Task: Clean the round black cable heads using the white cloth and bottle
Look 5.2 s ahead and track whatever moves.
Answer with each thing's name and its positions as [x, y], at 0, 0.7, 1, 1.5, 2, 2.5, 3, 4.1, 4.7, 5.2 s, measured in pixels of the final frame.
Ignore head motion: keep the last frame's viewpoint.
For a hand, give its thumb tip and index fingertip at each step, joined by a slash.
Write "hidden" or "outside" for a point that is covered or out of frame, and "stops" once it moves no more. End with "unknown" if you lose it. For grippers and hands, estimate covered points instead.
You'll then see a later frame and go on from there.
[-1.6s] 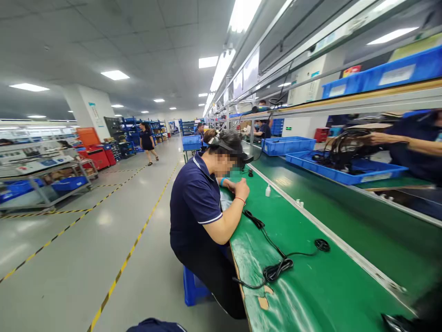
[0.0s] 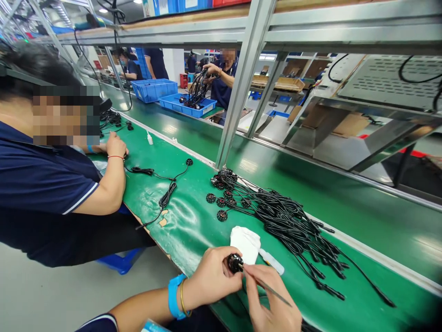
black cable with round head: [235, 264] [233, 256] [235, 250] [240, 256] [222, 258] [219, 260] stops
long metal tweezers: [268, 288] [298, 271] [323, 274] stops
left hand: [240, 278]/[246, 266] [240, 272]/[242, 254] [244, 264]/[244, 245] [247, 266]/[251, 256] [227, 268]/[235, 251] [216, 179]/[226, 169] [217, 180]/[224, 182] [235, 182]/[238, 185] [231, 186]/[239, 188] [235, 230]/[245, 214]
right hand: [252, 278]/[248, 272] [311, 284]/[305, 278] [256, 279]/[256, 269] [250, 276]/[250, 269] [246, 268]/[243, 262] [281, 228]/[279, 227] [279, 238]/[273, 238] [280, 238]/[274, 238] [285, 238]/[279, 236] unknown

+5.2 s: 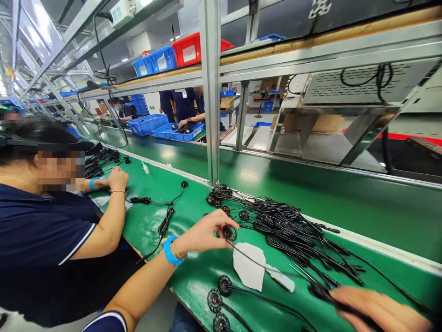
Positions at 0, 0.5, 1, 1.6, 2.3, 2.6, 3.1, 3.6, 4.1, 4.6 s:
black cable with round head: [229, 233] [242, 261] [246, 262] [243, 256] [244, 264] [241, 264] [242, 272] [249, 262] [246, 259] [246, 257]
left hand: [232, 247]/[239, 229] [247, 276]/[249, 251] [240, 261]/[257, 254] [240, 255]/[253, 247] [240, 254]/[257, 259] [238, 248]/[256, 265] [242, 259]/[257, 271] [250, 259]/[261, 257] [255, 265]/[258, 253] [247, 252]/[255, 246]

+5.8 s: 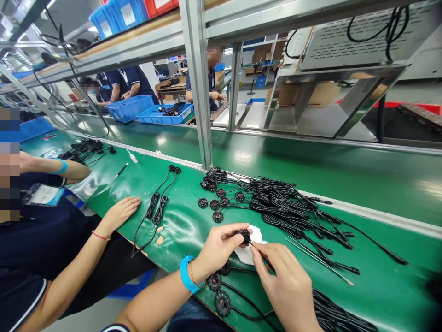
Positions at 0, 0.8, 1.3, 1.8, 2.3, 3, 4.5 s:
black cable with round head: [243, 238] [244, 242] [242, 242] [243, 246] [240, 246] [235, 244] [235, 238]
small translucent dropper bottle: [268, 243] [268, 243] [268, 243] [268, 245] [281, 245] [288, 245] [293, 258]
left hand: [246, 235]/[250, 225] [248, 240]/[252, 230] [251, 250]/[254, 239] [252, 254]/[253, 244] [250, 256]/[250, 242] [244, 252]/[242, 240] [241, 245]/[237, 232]
right hand: [254, 252]/[253, 249] [254, 254]/[251, 253] [252, 255]/[253, 258] [262, 253]/[261, 255] [279, 248]/[276, 243] [276, 244]/[280, 240] [283, 258]/[283, 253]

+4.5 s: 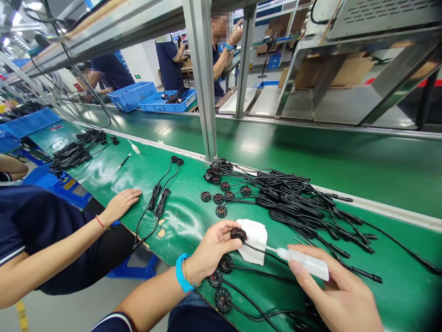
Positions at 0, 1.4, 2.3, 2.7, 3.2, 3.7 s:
black cable with round head: [238, 236] [240, 244] [240, 245] [243, 246] [241, 240] [236, 241]
long metal tweezers: [329, 256] [329, 256] [329, 256] [329, 256] [329, 256] [328, 267]
small translucent dropper bottle: [304, 263] [283, 247] stops
left hand: [245, 244]/[242, 229] [249, 252]/[247, 237] [244, 258]/[251, 247] [247, 257]/[254, 241] [247, 247]/[246, 233] [245, 252]/[246, 237]
right hand: [292, 261]/[292, 254] [253, 256]/[250, 252] [257, 259]/[254, 262] [256, 256]/[257, 265] [336, 262]/[334, 264] [299, 260]/[303, 258]

